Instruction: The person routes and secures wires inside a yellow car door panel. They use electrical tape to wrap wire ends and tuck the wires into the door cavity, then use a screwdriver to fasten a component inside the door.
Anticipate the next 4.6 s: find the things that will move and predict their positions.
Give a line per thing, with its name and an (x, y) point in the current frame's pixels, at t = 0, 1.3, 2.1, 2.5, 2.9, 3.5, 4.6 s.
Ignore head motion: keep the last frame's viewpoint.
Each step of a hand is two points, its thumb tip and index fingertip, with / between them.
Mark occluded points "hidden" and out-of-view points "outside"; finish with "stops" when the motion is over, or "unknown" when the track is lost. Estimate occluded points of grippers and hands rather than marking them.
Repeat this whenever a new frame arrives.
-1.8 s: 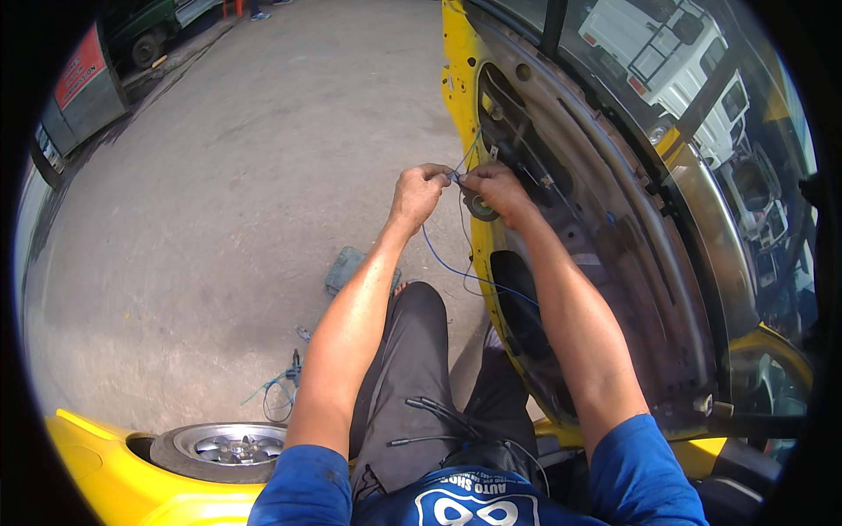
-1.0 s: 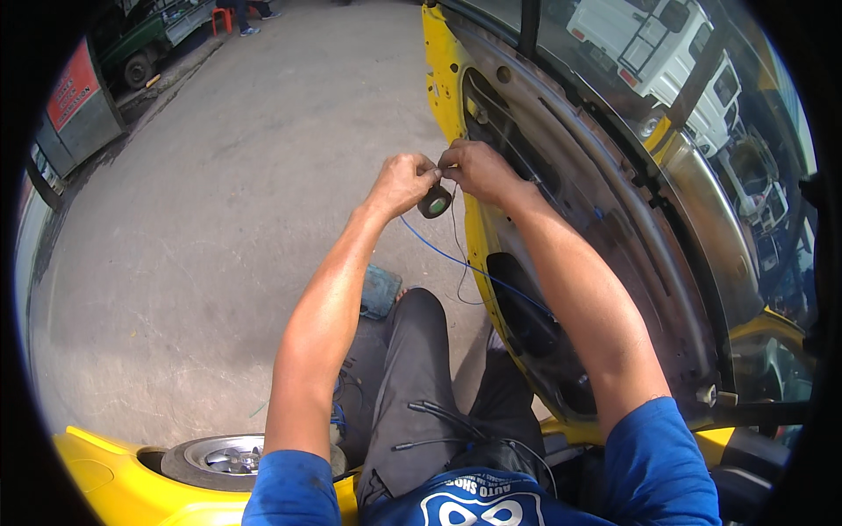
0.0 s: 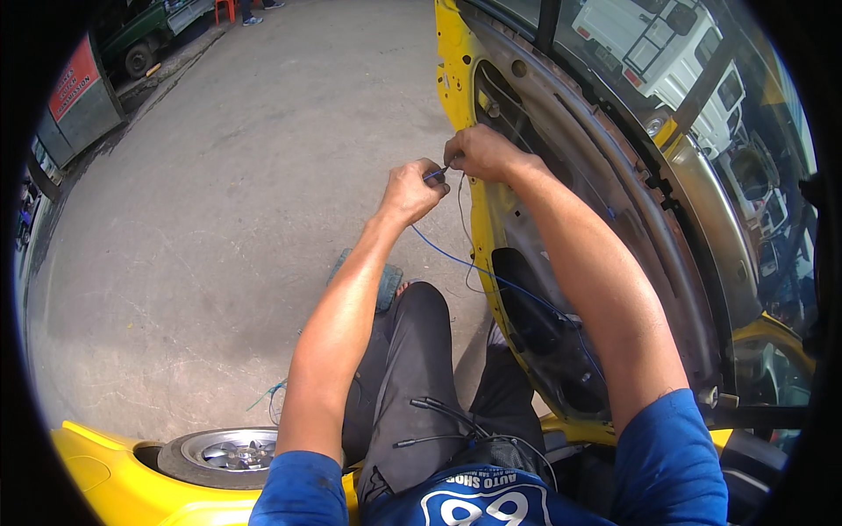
black electrical tape roll: (432, 176) (445, 190) (429, 189) (426, 186) (441, 192) (432, 183) (433, 173)
blue wire: (447, 255) (450, 250) (429, 236) (427, 230) (428, 234) (438, 233) (445, 254)
left hand: (446, 185)/(436, 177) (440, 191)/(434, 175) (433, 162)/(428, 163) (428, 159)/(422, 163) (436, 162)/(425, 164) (437, 160)/(428, 159) (442, 183)/(417, 160)
right hand: (463, 164)/(448, 162) (460, 164)/(453, 161) (448, 181)/(462, 157) (422, 198)/(429, 168) (424, 201)/(444, 195) (453, 157)/(446, 141) (449, 162)/(443, 157)

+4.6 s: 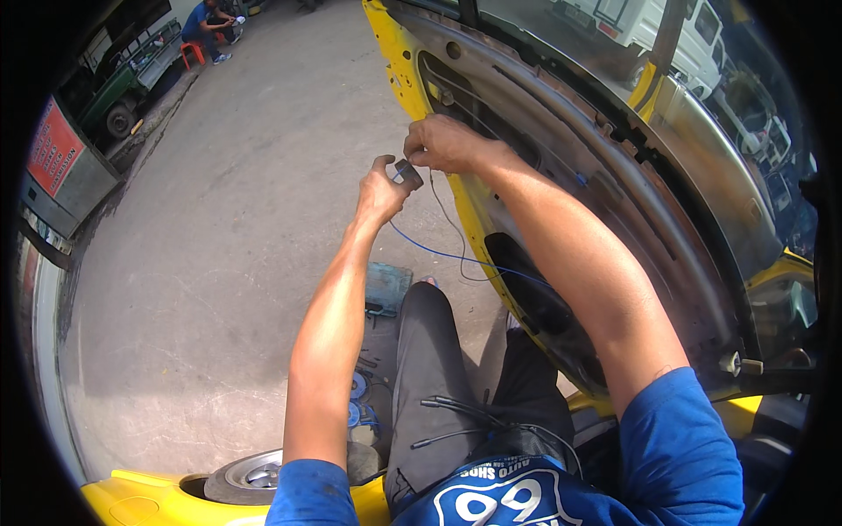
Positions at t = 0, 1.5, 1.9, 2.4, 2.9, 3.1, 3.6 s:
black electrical tape roll: (408, 174) (405, 181) (406, 172) (390, 154) (437, 172) (423, 175) (392, 154)
blue wire: (434, 251) (441, 246) (447, 245) (440, 240) (447, 233) (454, 235) (445, 242)
left hand: (418, 182)/(391, 164) (431, 200)/(399, 157) (432, 187)/(395, 157) (413, 167)/(378, 160) (407, 153)/(421, 163) (406, 159)/(422, 163) (385, 156)/(393, 149)

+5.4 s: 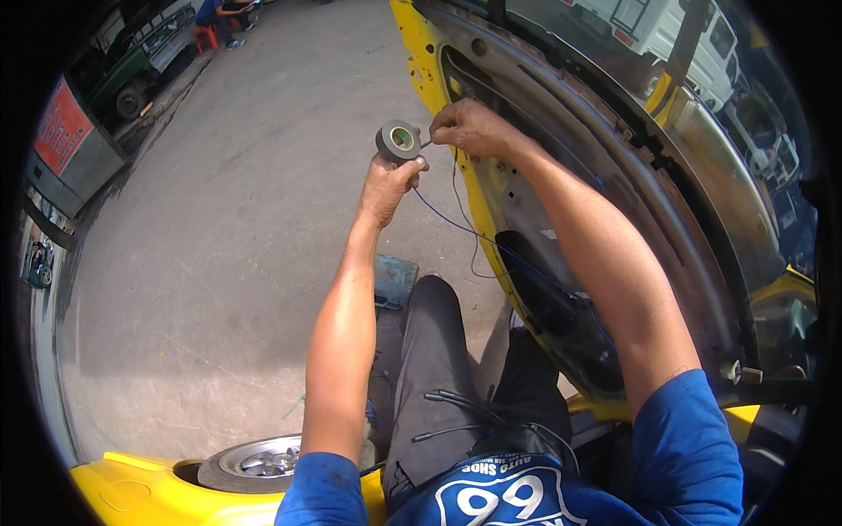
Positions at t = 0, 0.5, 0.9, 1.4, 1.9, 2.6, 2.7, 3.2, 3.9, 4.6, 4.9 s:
black electrical tape roll: (399, 141) (421, 157) (408, 123) (438, 169) (421, 164) (424, 175) (422, 175) (404, 132) (425, 175) (406, 134) (418, 129)
left hand: (422, 158)/(422, 145) (427, 170)/(413, 152) (419, 148)/(404, 141) (422, 157)/(419, 146) (418, 158)/(411, 150) (410, 163)/(408, 160) (411, 165)/(411, 162) (402, 154)/(395, 155) (415, 160)/(408, 161) (407, 149)/(397, 150) (398, 145)/(394, 152)
right hand: (438, 138)/(434, 133) (437, 140)/(432, 135) (438, 138)/(433, 133) (435, 140)/(431, 135) (439, 146)/(434, 141) (428, 156)/(434, 158) (428, 155)/(434, 161) (407, 130)/(416, 125) (442, 194)/(436, 169) (403, 124)/(412, 126) (431, 133)/(427, 104)

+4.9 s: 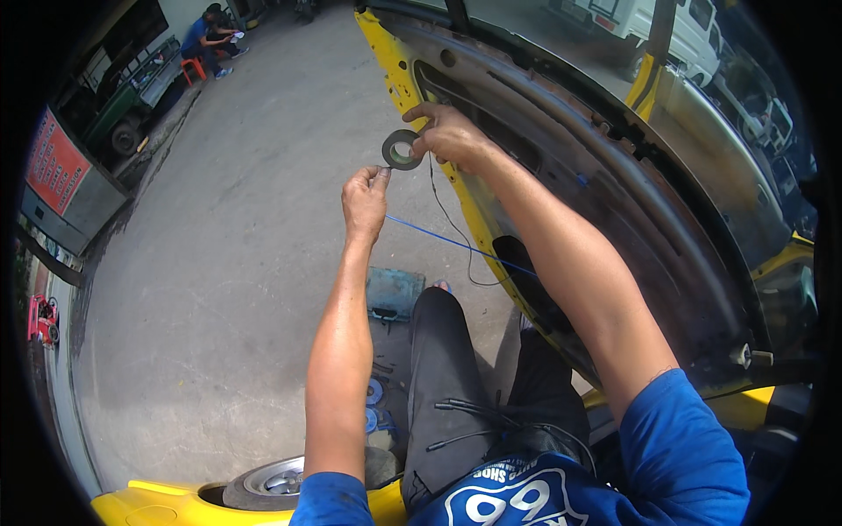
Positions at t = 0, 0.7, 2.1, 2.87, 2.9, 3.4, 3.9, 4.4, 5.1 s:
black electrical tape roll: (403, 150) (404, 179) (406, 180) (411, 174) (406, 177) (398, 152) (410, 169) (417, 175) (403, 167)
left hand: (386, 168)/(384, 175) (402, 177)/(398, 173) (402, 174)/(397, 171) (385, 162)/(383, 165) (385, 162)/(383, 165) (401, 171)/(401, 175) (393, 165)/(391, 162) (394, 162)/(394, 162) (387, 165)/(386, 162)
right hand: (416, 153)/(409, 124) (409, 153)/(416, 150) (411, 150)/(413, 146) (412, 181)/(419, 159) (412, 182)/(417, 170) (401, 168)/(395, 158) (410, 148)/(421, 151) (418, 179)/(419, 172) (418, 132)/(398, 137)

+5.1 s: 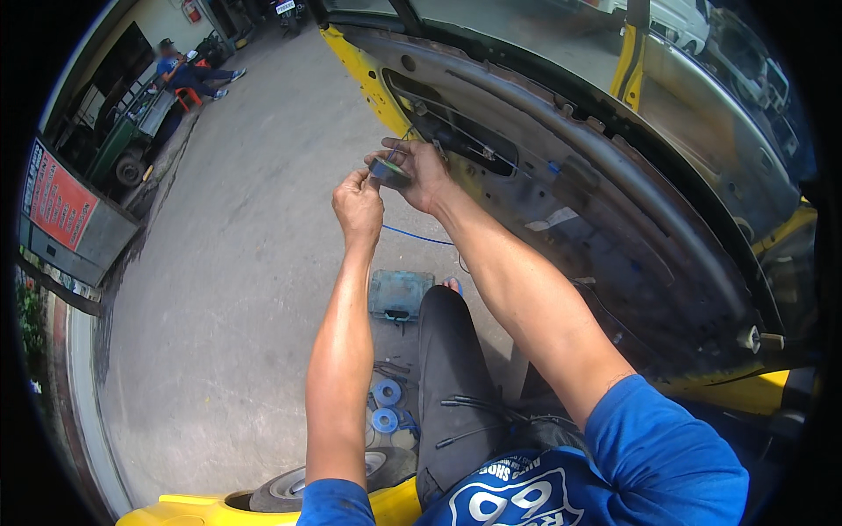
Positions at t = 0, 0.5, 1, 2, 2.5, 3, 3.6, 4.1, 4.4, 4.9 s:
black electrical tape roll: (389, 174) (412, 188) (426, 181) (505, 302) hidden hidden hidden hidden hidden (444, 210)
blue wire: (418, 237) (424, 247) (417, 238) (419, 260) (427, 265) (444, 259) (465, 254) (471, 271) (487, 254) (461, 264)
thin dark wire: (460, 263) (460, 263) (460, 263) (460, 263) (460, 263) (460, 263) (460, 263) (460, 263) (466, 267) (438, 288)
left hand: (373, 174)/(373, 170) (386, 172)/(390, 173) (409, 178)/(406, 176) (392, 171)/(387, 178) (375, 170)/(372, 173) (401, 171)/(401, 177) (423, 182)/(413, 168) (433, 174)/(436, 166) (435, 195)/(432, 180) (412, 212)/(420, 204)
right hand: (398, 138)/(381, 145) (403, 183)/(403, 163) (410, 191)/(416, 167) (513, 309)/(505, 311) (636, 440)/(633, 435) (639, 435)/(638, 431) (616, 418)/(611, 412) (595, 409)/(587, 404) (565, 341)/(558, 330) (440, 195)/(441, 201)

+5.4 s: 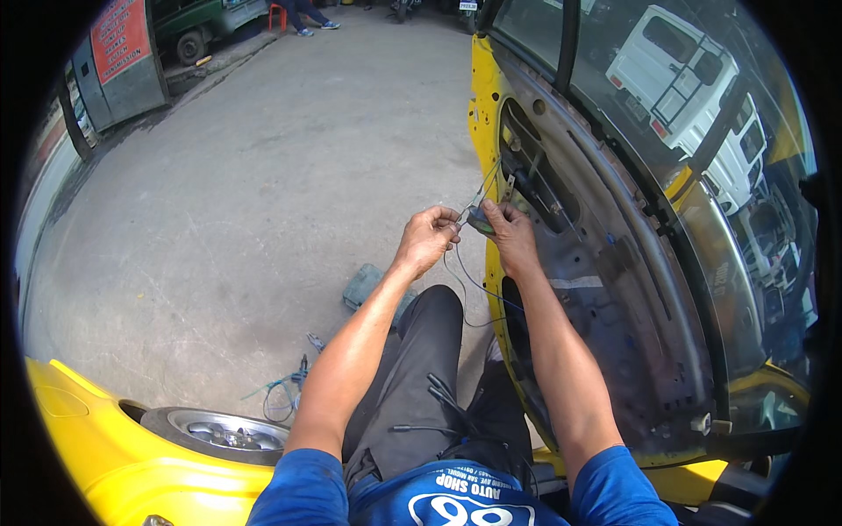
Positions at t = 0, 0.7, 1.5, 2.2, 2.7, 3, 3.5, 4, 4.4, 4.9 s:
black electrical tape roll: (482, 221) (472, 217) (464, 208) (463, 223) (453, 170) (458, 169) (474, 193) (460, 207) (450, 212) (452, 163)
thin dark wire: (462, 288) (465, 283) (458, 271) (457, 274) (459, 265) (462, 263) (468, 256) (465, 253) (470, 261) (467, 268)
left hand: (455, 226)/(457, 217) (458, 207)/(459, 211) (460, 191)/(457, 188) (458, 207)/(454, 202) (444, 190)/(437, 190) (439, 181)/(434, 179) (441, 174)/(444, 185) (450, 181)/(441, 184) (457, 198)/(462, 196) (439, 192)/(432, 194)
right hand: (485, 202)/(482, 216) (467, 200)/(476, 219) (475, 199)/(473, 195) (468, 195)/(472, 202) (462, 171)/(457, 157) (471, 167)/(465, 152) (478, 202)/(476, 182) (482, 196)/(474, 173) (449, 189)/(461, 202) (458, 164)/(462, 160)

